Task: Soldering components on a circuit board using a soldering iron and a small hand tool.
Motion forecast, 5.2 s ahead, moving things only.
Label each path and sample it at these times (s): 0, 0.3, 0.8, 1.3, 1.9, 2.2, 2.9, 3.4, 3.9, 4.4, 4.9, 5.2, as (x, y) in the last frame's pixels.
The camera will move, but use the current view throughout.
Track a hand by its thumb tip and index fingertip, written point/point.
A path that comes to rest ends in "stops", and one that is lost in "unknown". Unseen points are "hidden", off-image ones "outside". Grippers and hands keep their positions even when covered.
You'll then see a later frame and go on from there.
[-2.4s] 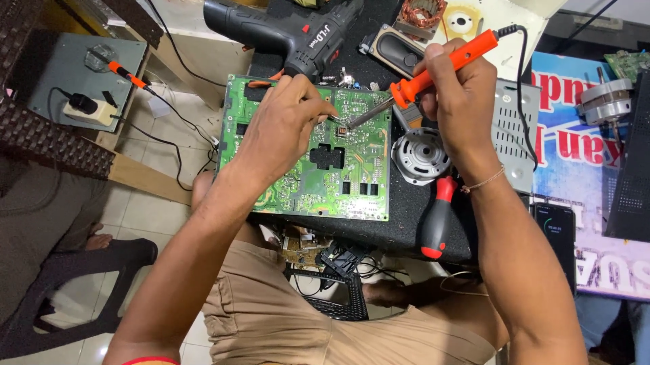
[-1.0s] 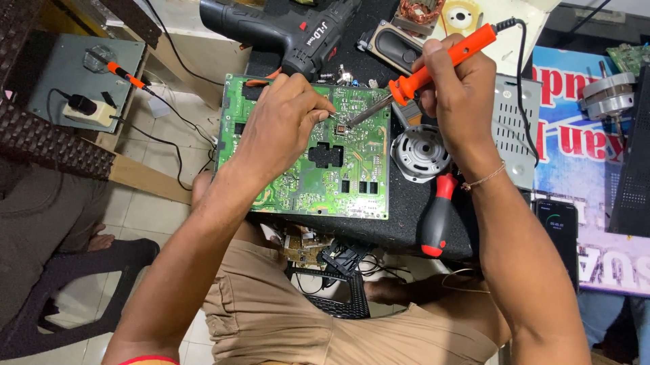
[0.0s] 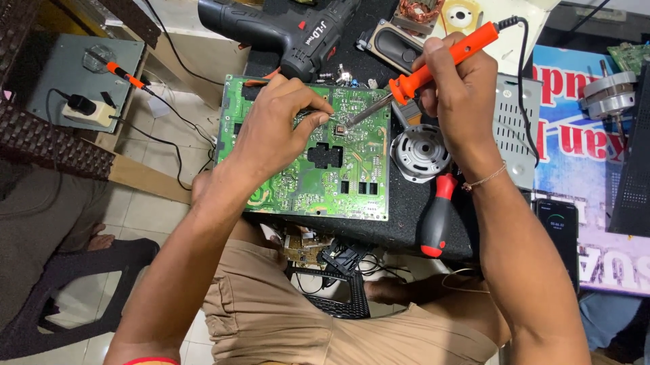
orange soldering iron: (421, 75) (421, 75) (420, 76) (421, 75) (428, 64) (423, 46) (393, 61) (421, 41) (428, 35) (421, 48) (445, 50) (455, 49)
thin silver solder wire: (330, 116) (329, 117) (330, 117) (330, 120) (319, 93) (330, 93) (364, 102) (362, 87) (375, 101) (326, 103) (301, 114) (314, 139)
left hand: (327, 118)/(328, 113) (327, 119)/(325, 113) (328, 120)/(324, 115) (328, 122)/(325, 116) (317, 102)/(312, 97) (328, 106)/(316, 101) (368, 114)/(355, 110) (349, 117)/(334, 103) (357, 112)/(363, 113) (319, 103)/(324, 122) (291, 112)/(314, 114) (320, 129)/(321, 129)
right hand: (429, 43)/(419, 74) (429, 43)/(417, 73) (430, 42)/(415, 73) (429, 43)/(415, 74) (436, 37)/(433, 54) (433, 40)/(433, 37) (376, 99)/(400, 51) (402, 71)/(430, 32) (423, 54)/(438, 31) (411, 58)/(426, 40) (470, 22)/(451, 42) (484, 16)/(463, 43)

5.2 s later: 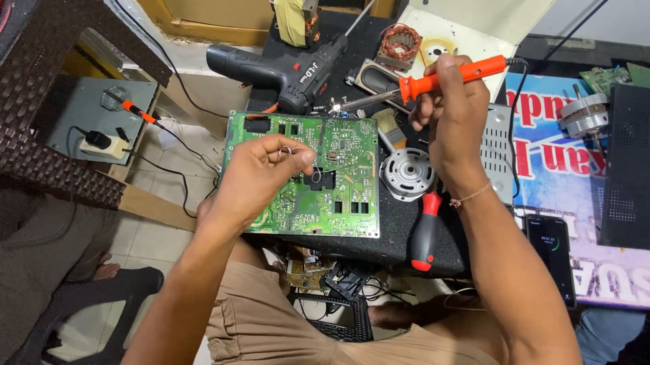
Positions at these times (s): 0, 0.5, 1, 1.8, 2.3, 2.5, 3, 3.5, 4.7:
orange soldering iron: (422, 85) (417, 90) (408, 97) (404, 101) (403, 101) (404, 102) (404, 101) (406, 101) (401, 104)
thin silver solder wire: (307, 164) (299, 147) (307, 151) (301, 153) (301, 156) (303, 156) (309, 144) (313, 133) (306, 139)
left hand: (311, 156)/(313, 156) (304, 142)/(295, 143) (304, 149)/(299, 151) (300, 150)/(296, 153) (301, 148)/(296, 153) (304, 153)/(308, 144) (319, 144)/(316, 128) (315, 133)/(321, 121) (316, 139)/(317, 137)
right hand: (443, 59)/(430, 80) (428, 61)/(414, 90) (417, 69)/(411, 94) (412, 74)/(401, 98) (411, 74)/(403, 96) (410, 74)/(402, 99) (413, 74)/(402, 97) (414, 73)/(405, 97) (409, 77)/(398, 100)

